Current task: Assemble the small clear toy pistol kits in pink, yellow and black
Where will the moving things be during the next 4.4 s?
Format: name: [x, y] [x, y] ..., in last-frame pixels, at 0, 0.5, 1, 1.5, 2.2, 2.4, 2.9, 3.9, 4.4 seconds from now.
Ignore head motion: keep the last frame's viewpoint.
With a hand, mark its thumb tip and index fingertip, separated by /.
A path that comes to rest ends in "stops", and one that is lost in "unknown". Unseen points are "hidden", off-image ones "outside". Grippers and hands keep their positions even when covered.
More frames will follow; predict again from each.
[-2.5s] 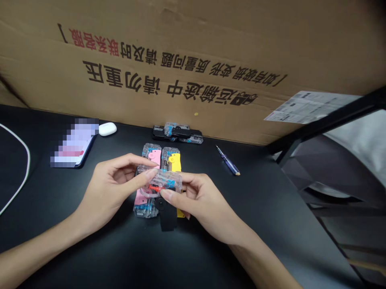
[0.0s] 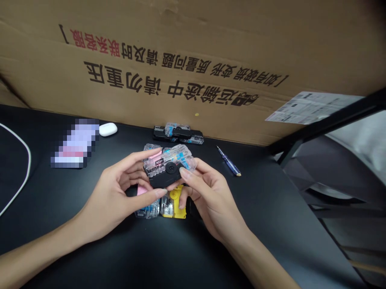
clear toy pistol with black grip: [168, 167] [166, 170] [166, 169] [168, 168] [167, 172] [166, 172] [157, 175] [159, 166] [163, 171]
left hand: [167, 191]/[163, 153] [166, 195]/[160, 157] [165, 194]/[160, 154] [165, 190]/[159, 153] [164, 185]/[159, 173] [162, 179]/[158, 181] [154, 164]/[154, 166] [144, 155]/[155, 145] [153, 160]/[163, 152]
right hand: [177, 167]/[173, 168] [178, 166]/[174, 159] [167, 183]/[179, 144] [177, 173]/[183, 147] [166, 181]/[159, 178] [166, 178]/[156, 183] [169, 173]/[171, 172] [153, 202]/[161, 187] [177, 167]/[180, 157]

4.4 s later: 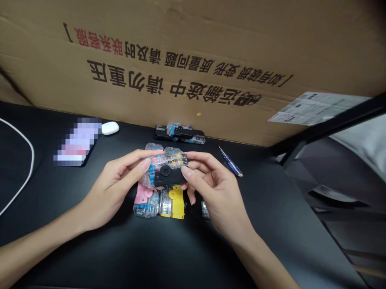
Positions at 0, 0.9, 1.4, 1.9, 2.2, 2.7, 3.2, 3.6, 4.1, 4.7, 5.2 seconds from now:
clear toy pistol with black grip: [165, 170] [164, 168] [167, 169] [165, 171] [163, 168] [186, 171] [204, 161] [198, 163] stops
left hand: [155, 158]/[165, 151] [162, 171]/[161, 150] [161, 169]/[158, 143] [159, 166]/[156, 144] [156, 161]/[155, 143] [159, 165]/[163, 155] [152, 159]/[153, 154] [150, 159]/[148, 156] stops
right hand: [179, 165]/[182, 156] [175, 171]/[180, 159] [174, 170]/[175, 167] [163, 184]/[178, 182] [156, 196]/[170, 163] [182, 173]/[189, 156] [198, 145]/[216, 163] [189, 150]/[200, 153] [187, 150]/[200, 152] [189, 149]/[198, 155] [200, 148]/[214, 161]

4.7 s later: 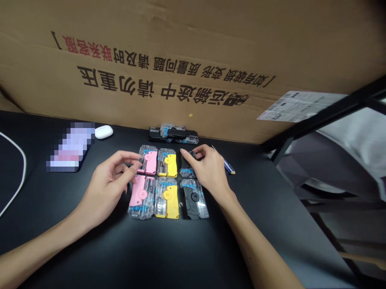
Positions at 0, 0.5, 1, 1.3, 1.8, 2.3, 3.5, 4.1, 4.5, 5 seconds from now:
left hand: [143, 162]/[142, 160] [143, 162]/[141, 159] [144, 162]/[141, 160] [143, 163]/[140, 160] [140, 163]/[138, 159] [142, 163]/[139, 159] [141, 164]/[140, 159] [160, 219]/[177, 204] [159, 216]/[180, 206] [160, 221]/[181, 208]
right hand: [182, 149]/[192, 156] [192, 148]/[207, 161] [181, 165]/[198, 170] [185, 165]/[200, 171] [182, 186]/[208, 200] [187, 183]/[206, 199] [186, 185]/[205, 200] [187, 183]/[208, 203] [190, 181]/[209, 202] [181, 174]/[169, 163]

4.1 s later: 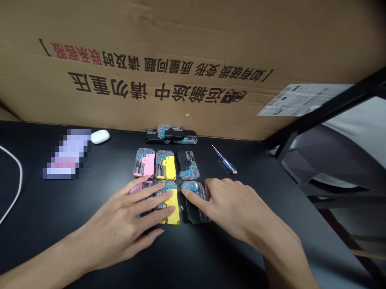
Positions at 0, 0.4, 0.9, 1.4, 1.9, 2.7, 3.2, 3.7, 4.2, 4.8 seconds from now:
clear toy pistol with pink grip: [139, 191] [139, 191] [139, 191] [139, 191] [139, 191] [139, 191] [139, 191] [140, 202] [138, 204] [141, 205]
left hand: [158, 225]/[176, 209] [157, 222]/[179, 211] [158, 227]/[180, 213] [160, 227]/[179, 212] [158, 225]/[179, 210] [133, 169]/[140, 169] [135, 168]/[140, 162] [150, 187]/[127, 186] [148, 191]/[124, 203] [151, 191]/[145, 200]
right hand: [187, 186]/[209, 206] [189, 183]/[210, 205] [178, 177]/[166, 165] [166, 182]/[161, 168] [173, 176]/[163, 155] [198, 158]/[190, 140] [197, 157]/[189, 144] [195, 157]/[188, 148] [193, 158]/[186, 149] [173, 178]/[164, 170]

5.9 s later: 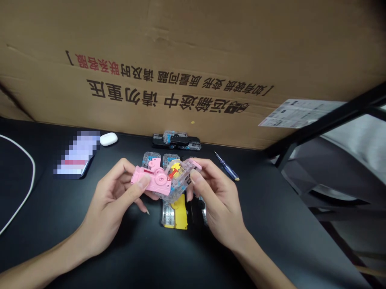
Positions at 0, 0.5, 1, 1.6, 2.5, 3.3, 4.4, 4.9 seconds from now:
clear toy pistol with pink grip: [164, 181] [156, 205] [163, 183] [159, 181] [160, 185] [159, 188] [146, 193] [137, 190]
left hand: [149, 175]/[143, 185] [154, 187]/[177, 191] [162, 184]/[160, 176] [159, 195]/[148, 184] [156, 198]/[162, 180] [155, 196]/[161, 181] [145, 206]/[148, 190] [140, 198]/[136, 185]
right hand: [190, 169]/[182, 167] [187, 189]/[178, 173] [188, 175]/[188, 168] [170, 189]/[170, 189] [171, 191]/[166, 197] [174, 190]/[164, 193] [157, 201]/[153, 204] [159, 201]/[155, 206]

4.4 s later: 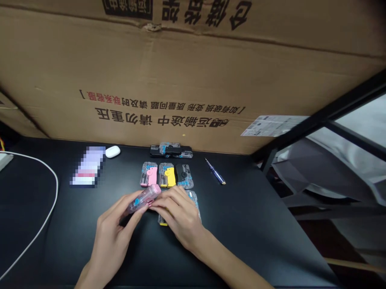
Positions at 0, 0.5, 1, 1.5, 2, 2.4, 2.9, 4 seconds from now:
clear toy pistol with pink grip: [144, 198] [137, 196] [121, 189] [123, 193] [123, 193] [125, 193] [134, 201] [137, 203]
small round pink cap: hidden [149, 206] [148, 200] [146, 201] [146, 203] [147, 198] stops
left hand: [144, 208]/[146, 196] [139, 202]/[137, 191] [123, 188]/[119, 183] [127, 191]/[123, 191] [128, 192]/[124, 191] [127, 192]/[125, 187] [131, 199]/[132, 188] [134, 204]/[135, 189]
right hand: [153, 204]/[150, 206] [155, 204]/[151, 208] [151, 198]/[152, 202] [148, 200]/[146, 203] [148, 201]/[146, 204] [149, 198]/[146, 201] [145, 205]/[141, 206] [147, 204]/[143, 211]

